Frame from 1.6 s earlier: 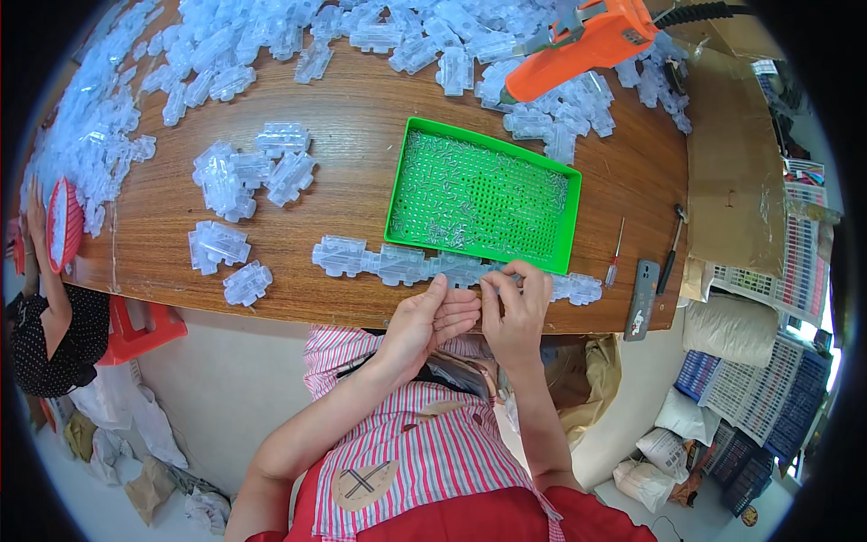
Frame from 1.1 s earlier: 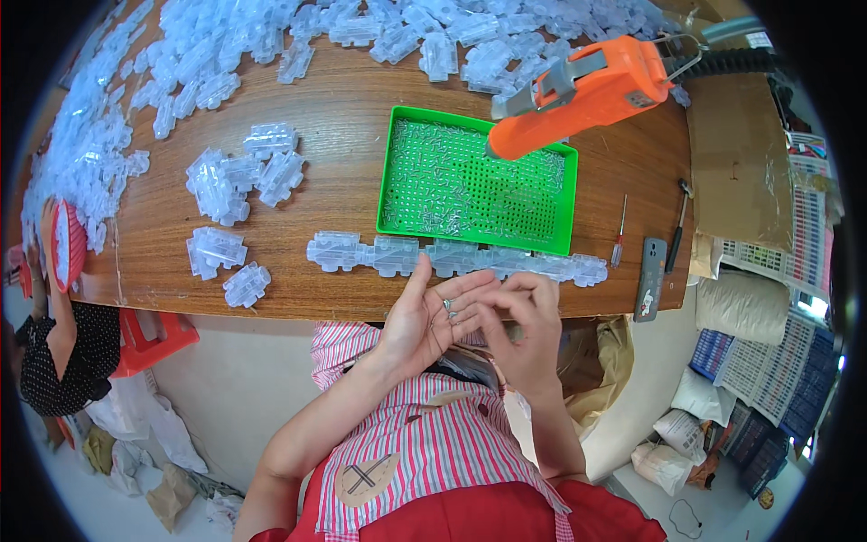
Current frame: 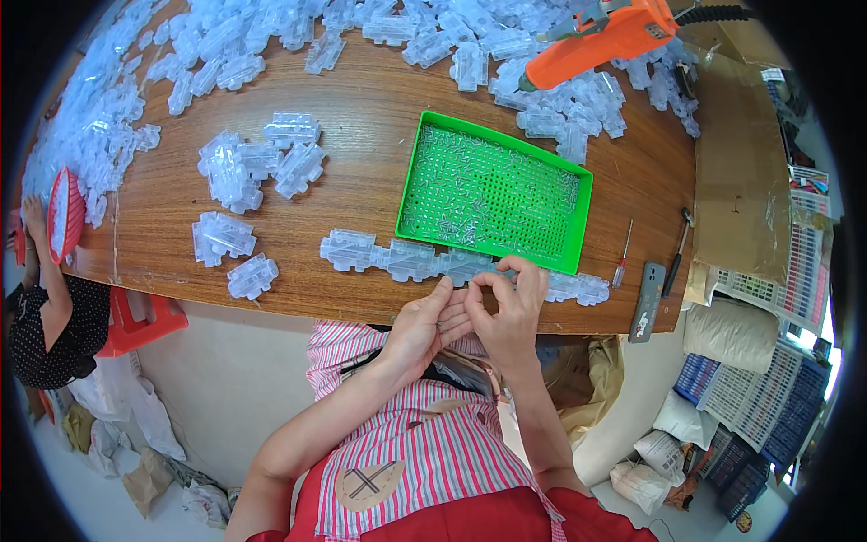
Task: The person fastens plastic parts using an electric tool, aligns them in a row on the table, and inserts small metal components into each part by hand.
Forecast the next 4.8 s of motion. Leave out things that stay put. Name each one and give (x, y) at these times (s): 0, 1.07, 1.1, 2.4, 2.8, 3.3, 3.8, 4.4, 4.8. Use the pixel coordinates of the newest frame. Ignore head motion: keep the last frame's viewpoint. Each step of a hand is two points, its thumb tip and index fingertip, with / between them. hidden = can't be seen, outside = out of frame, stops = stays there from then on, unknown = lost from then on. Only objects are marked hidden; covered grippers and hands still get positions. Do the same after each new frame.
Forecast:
handful of small metal screws: hidden hidden hidden hidden hidden (423, 315) (411, 321) (397, 327) (398, 323)
left hand: (443, 278)/(469, 293) (437, 272)/(495, 293) (436, 273)/(494, 292) (432, 278)/(454, 294) (407, 268)/(444, 297) (389, 259)/(463, 277) (387, 262)/(453, 272) (395, 273)/(430, 291) (397, 272)/(432, 286)
right hand: (476, 288)/(482, 282) (462, 322)/(467, 315) (460, 322)/(465, 316) (462, 287)/(469, 281) (458, 275)/(461, 268) (456, 314)/(457, 302) (427, 323)/(425, 311) (445, 278)/(447, 269) (448, 280)/(448, 271)

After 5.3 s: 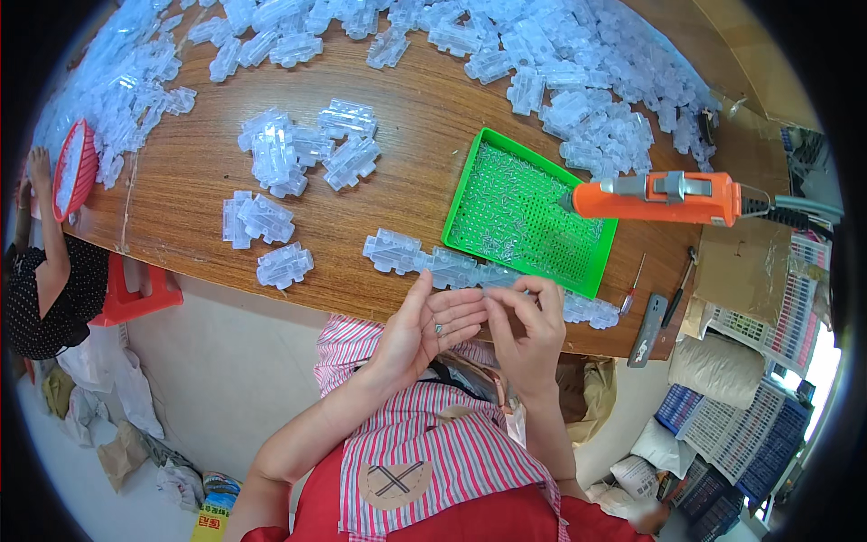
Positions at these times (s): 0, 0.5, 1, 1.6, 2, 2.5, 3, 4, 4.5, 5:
handful of small metal screws: (438, 328) hidden hidden hidden hidden (435, 332) (435, 329) (427, 325) (424, 323) (419, 326)
left hand: (422, 270)/(475, 293) (425, 269)/(488, 288) (459, 300)/(475, 311) (428, 282)/(450, 303) (427, 280)/(450, 301) (396, 265)/(472, 289) (427, 280)/(469, 295) (416, 276)/(445, 294) (383, 262)/(454, 278) (388, 268)/(455, 276)
right hand: (490, 304)/(494, 293) (456, 329)/(460, 321) (477, 311)/(484, 303) (464, 294)/(469, 287) (466, 292)/(469, 284) (454, 334)/(453, 323) (452, 328)/(459, 318) (442, 277)/(444, 267) (442, 328)/(445, 317) (430, 328)/(432, 317)

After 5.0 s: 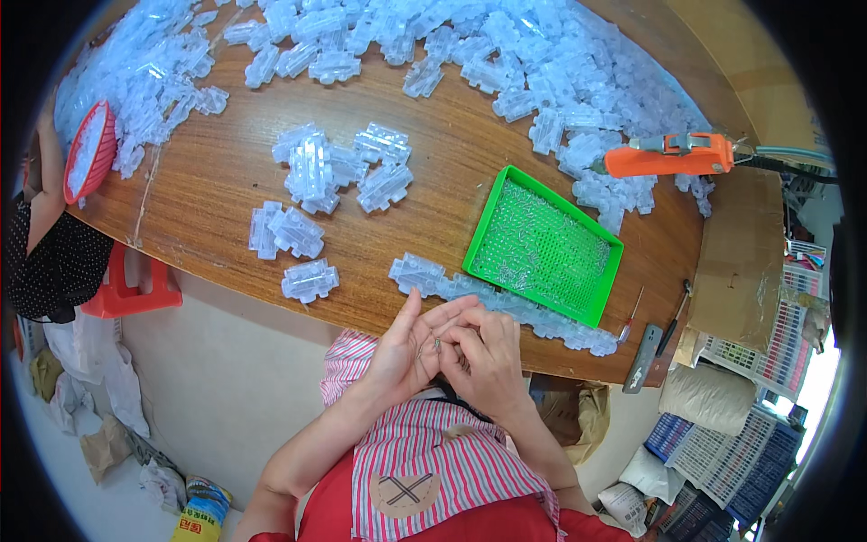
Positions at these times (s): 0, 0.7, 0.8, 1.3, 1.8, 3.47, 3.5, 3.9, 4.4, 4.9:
handful of small metal screws: (436, 346) (437, 340) (437, 343) hidden hidden (425, 327) (425, 326) (424, 333) hidden hidden
left hand: (410, 290)/(471, 301) (416, 289)/(470, 295) (417, 292)/(470, 299) (444, 314)/(454, 320) (422, 297)/(442, 315) (395, 270)/(465, 284) (395, 270)/(464, 283) (398, 276)/(466, 287) (414, 296)/(451, 303) (411, 290)/(444, 307)
right hand: (446, 348)/(450, 338) (448, 343)/(454, 333) (446, 346)/(452, 336) (459, 335)/(464, 325) (449, 310)/(456, 304) (435, 338)/(440, 328) (435, 338)/(440, 327) (438, 339)/(443, 331) (447, 317)/(455, 307) (430, 294)/(436, 286)

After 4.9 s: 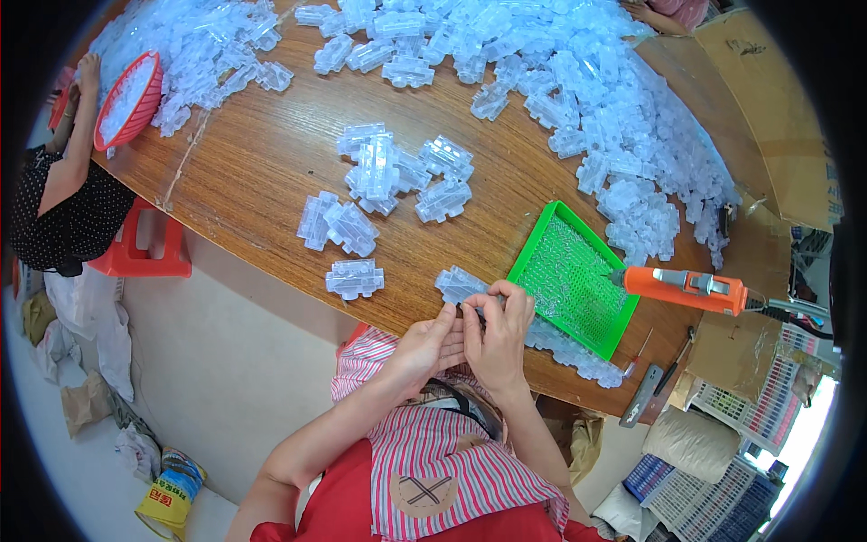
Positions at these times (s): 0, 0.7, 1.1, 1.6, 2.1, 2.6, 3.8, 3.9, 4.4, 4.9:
handful of small metal screws: hidden hidden hidden hidden hidden hidden (419, 316) (428, 315) (432, 331) hidden
left hand: (448, 303)/(474, 323) (442, 309)/(461, 336) (390, 293)/(396, 326) (433, 314)/(431, 329) (430, 275)/(439, 324) (459, 270)/(432, 316) (395, 259)/(451, 267) (398, 258)/(463, 264) (414, 269)/(475, 280) (443, 316)/(455, 327)
right hand: (467, 310)/(474, 302) (482, 316)/(489, 307) (446, 320)/(451, 312) (448, 331)/(457, 325) (474, 303)/(481, 299) (469, 301)/(476, 296) (479, 322)/(491, 294) (474, 337)/(481, 317) (453, 335)/(460, 322) (463, 333)/(472, 327)

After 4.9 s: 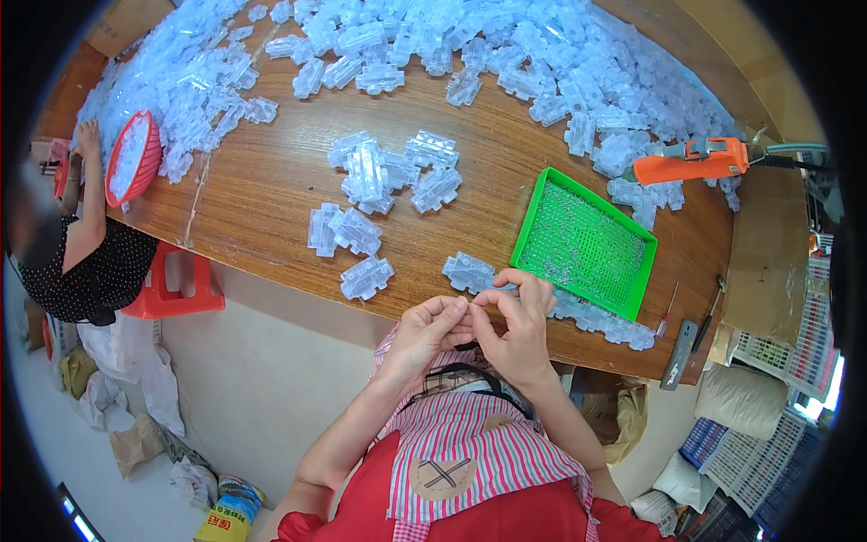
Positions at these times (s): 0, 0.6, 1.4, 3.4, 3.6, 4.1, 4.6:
left hand: (455, 299)/(469, 308) (446, 277)/(473, 316) (421, 267)/(459, 296) (559, 175)/(559, 187) (665, 293)/(654, 246) unknown
right hand: (476, 312)/(483, 304) (465, 277)/(468, 269) (508, 397)/(523, 374) unknown

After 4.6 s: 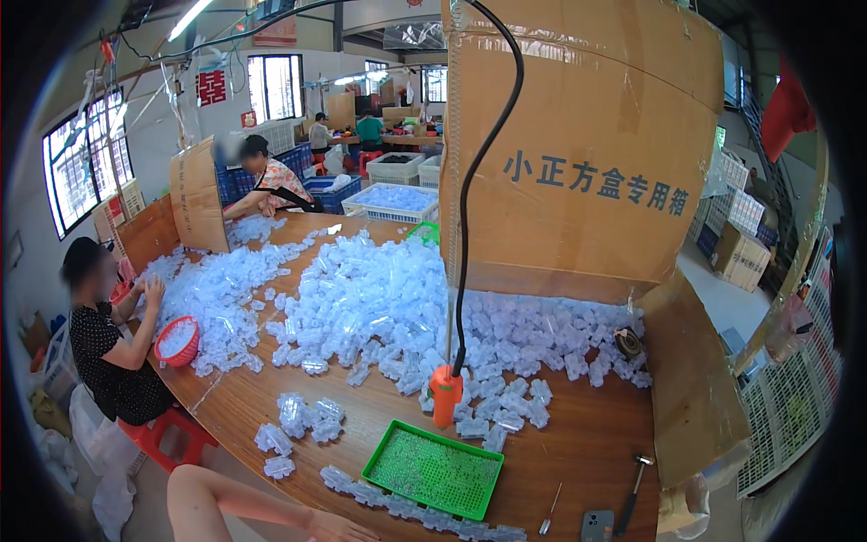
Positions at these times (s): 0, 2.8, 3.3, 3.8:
orange electric screwdriver: (446, 394) (446, 394) (446, 394) (420, 424)
clear plastic part: (337, 478) (337, 478) (347, 483) (353, 524)
left hand: outside (321, 494)/(318, 472) (344, 497)/(349, 465) (353, 537)/(357, 499)

